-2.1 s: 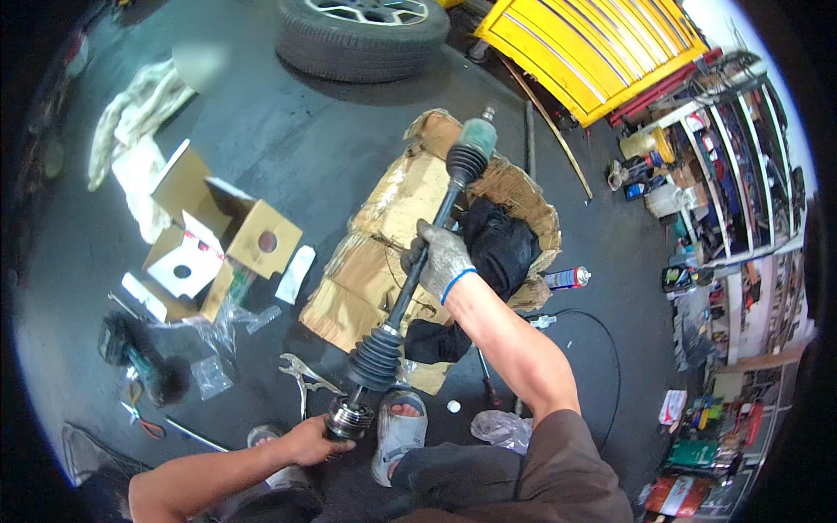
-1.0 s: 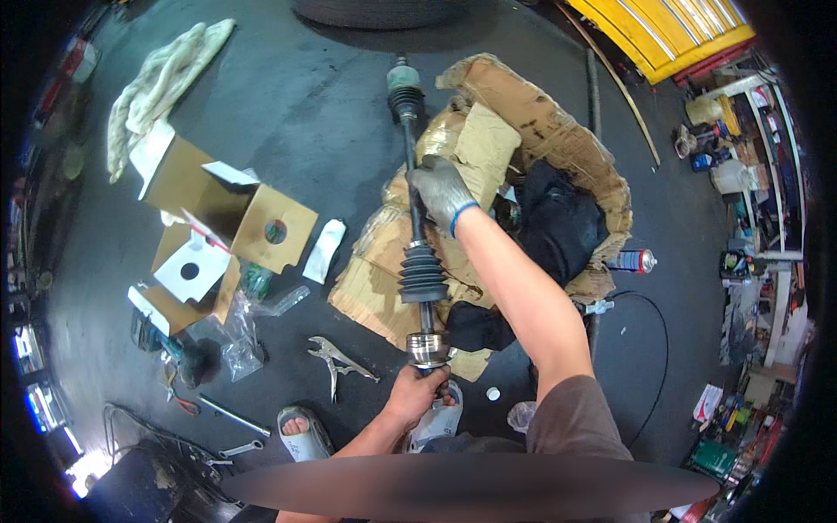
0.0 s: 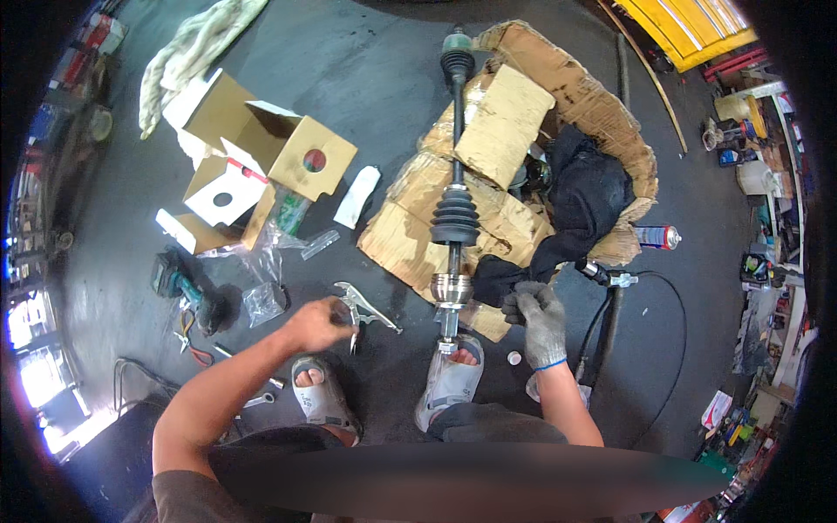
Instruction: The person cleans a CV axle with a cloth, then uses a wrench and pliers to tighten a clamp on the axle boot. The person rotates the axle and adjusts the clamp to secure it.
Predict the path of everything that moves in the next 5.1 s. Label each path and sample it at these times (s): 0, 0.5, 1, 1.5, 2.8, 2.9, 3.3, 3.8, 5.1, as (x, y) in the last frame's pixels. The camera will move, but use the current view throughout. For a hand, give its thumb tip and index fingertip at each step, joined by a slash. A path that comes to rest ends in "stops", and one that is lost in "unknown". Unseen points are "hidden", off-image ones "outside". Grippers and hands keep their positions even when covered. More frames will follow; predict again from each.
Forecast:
white grease tube: (357, 196) (359, 194) (361, 204) (482, 295) (466, 294) (467, 292) (476, 301) (481, 317) (486, 306)
left hand: (355, 332)/(342, 314) (351, 210)/(331, 196) (363, 230)/(355, 229) (460, 333)/(456, 322) (474, 304)/(474, 290) (469, 296)/(474, 292) (470, 312)/(468, 304) (483, 339)/(466, 314) (460, 180)/(464, 200)
right hand: (520, 292)/(516, 287) (517, 311)/(514, 305) (510, 295)/(507, 289) (471, 321)/(465, 301) (469, 339)/(461, 311) (469, 322)/(462, 316) (480, 311)/(472, 316) (488, 309)/(480, 306) (452, 323)/(458, 307)

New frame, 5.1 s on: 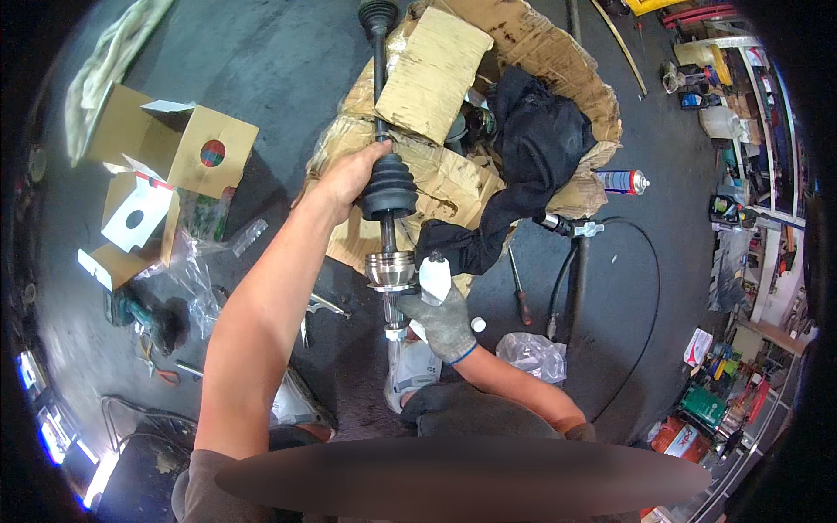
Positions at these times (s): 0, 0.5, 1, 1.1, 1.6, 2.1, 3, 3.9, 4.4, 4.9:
white grease tube: (434, 280) (430, 276) (443, 252) (433, 246) (417, 230) (413, 225) (410, 218) (405, 203) (393, 200) (398, 213)
left hand: (388, 141)/(397, 162) (385, 161)/(393, 180) (384, 155)/(396, 179) (383, 154)/(397, 176) (384, 153)/(393, 174) (385, 151)/(397, 173) (381, 152)/(395, 170) (376, 151)/(392, 168) stops
right hand: (400, 302)/(405, 282) (387, 296)/(404, 269) (438, 272)/(451, 253) (438, 264)/(450, 251) (422, 243)/(426, 240) (409, 256)/(411, 230) (403, 228)/(410, 224) (399, 208)/(405, 210) (390, 216)/(394, 209) (396, 234)/(388, 219)

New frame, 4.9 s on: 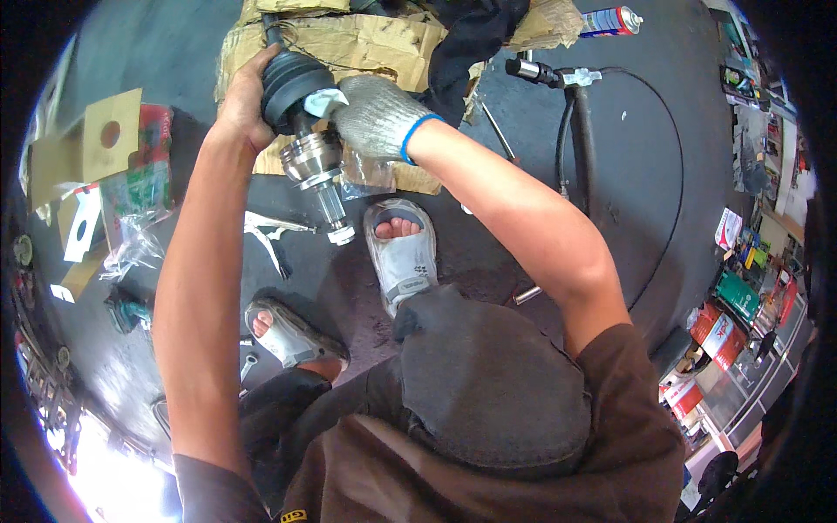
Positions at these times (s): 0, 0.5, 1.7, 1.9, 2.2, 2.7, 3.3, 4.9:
CV axle with black rubber boots: (273, 35) (275, 36) (275, 38) (275, 37) (276, 37) (279, 36) (280, 36) (289, 53)
white grease tube: (326, 101) (335, 97) (323, 95) (322, 95) (325, 99) (336, 100) (354, 99) (330, 95)
right hand: (328, 124)/(318, 111) (337, 115)/(351, 105) (316, 103)/(328, 106) (317, 107)/(326, 108) (325, 110)/(334, 107) (337, 105)/(340, 104) (363, 121)/(361, 109) (318, 108)/(331, 103)

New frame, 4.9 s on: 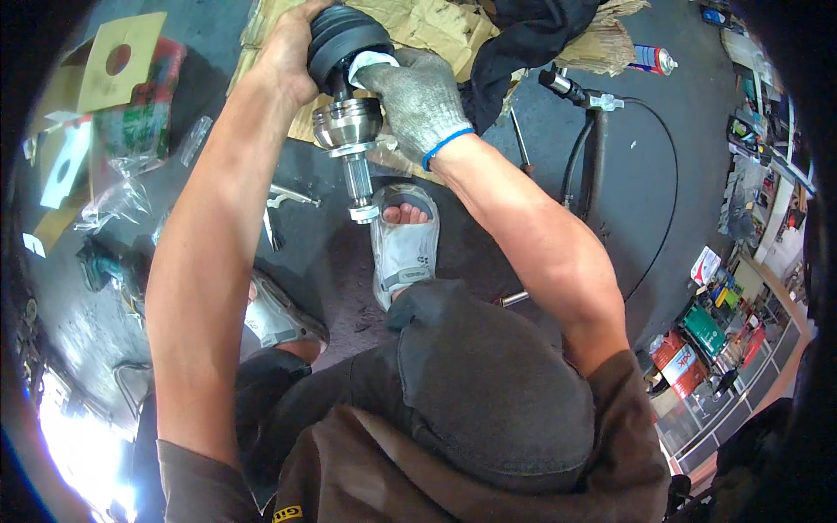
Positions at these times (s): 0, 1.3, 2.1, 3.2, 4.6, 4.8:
CV axle with black rubber boots: (335, 10) (333, 9) outside stops
white grease tube: (371, 64) (368, 60) (377, 74) (377, 70) outside outside
right hand: (359, 74)/(368, 72) (369, 60)/(377, 71) (374, 88)/(395, 82) (364, 87)/(382, 74) outside outside

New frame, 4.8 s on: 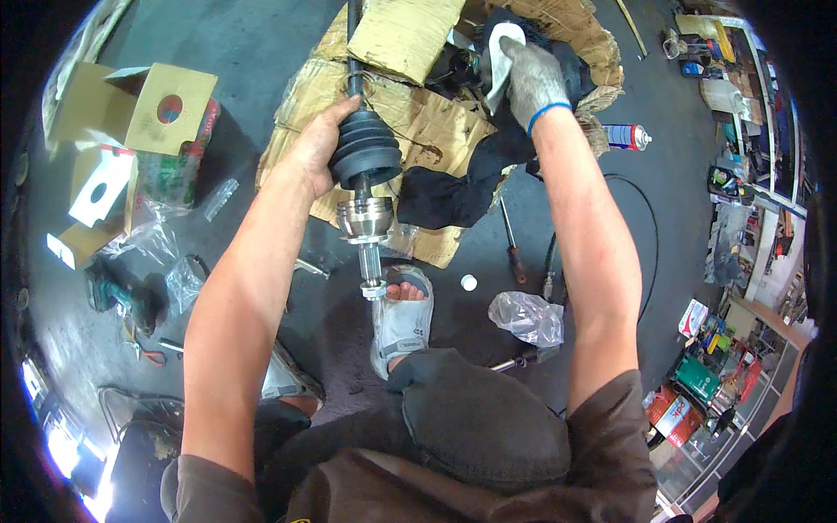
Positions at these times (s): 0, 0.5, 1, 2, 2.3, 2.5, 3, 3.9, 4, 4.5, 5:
CV axle with black rubber boots: (354, 85) (357, 89) (358, 95) (360, 107) stops
left hand: (357, 99)/(369, 119) (360, 100)/(373, 120) (365, 111)/(373, 129) (365, 124)/(376, 146) (364, 127)/(376, 148) (366, 127)/(378, 149) (369, 140)/(376, 155) (371, 148)/(377, 167) (371, 148)/(378, 166) (370, 146)/(380, 163) (362, 155)/(377, 166)
right hand: (501, 39)/(500, 47) (402, 196)/(409, 193) (339, 248)/(347, 254) (339, 248)/(349, 253) (338, 247)/(346, 251) (337, 249)/(345, 252) stops

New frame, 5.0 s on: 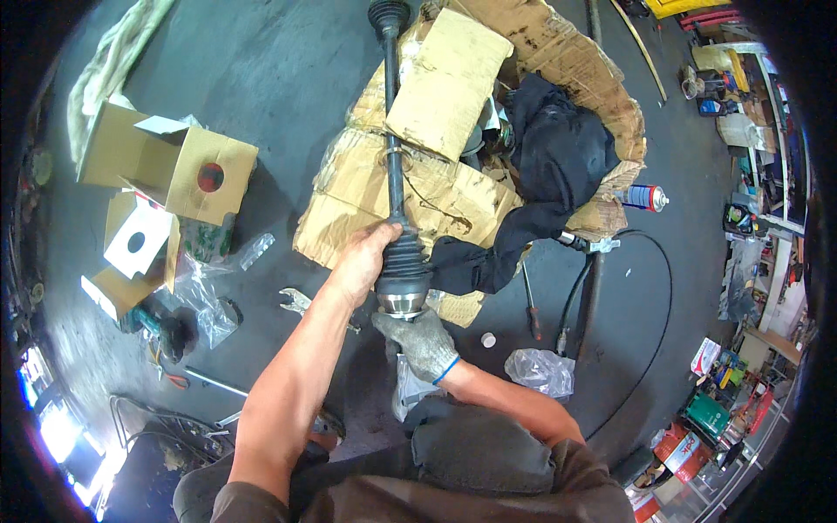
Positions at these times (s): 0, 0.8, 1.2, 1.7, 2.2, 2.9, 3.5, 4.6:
small clear plastic bag: (220, 320) (220, 320) (220, 320) (220, 320) (220, 320) (220, 320) (220, 320) (253, 381)
left hand: (397, 226)/(410, 235) (395, 232)/(404, 245) (393, 233)/(401, 242) (393, 231)/(402, 238) (364, 261)/(367, 249) (383, 279)/(361, 254) (238, 372)/(226, 358) (261, 374)/(265, 361)
right hand: (375, 318)/(383, 319) (371, 330)/(380, 324) (368, 335)/(374, 323) (365, 334)/(371, 324) (370, 329)/(369, 322) (391, 318)/(389, 321) (496, 292)/(482, 298) (301, 380)/(306, 373)

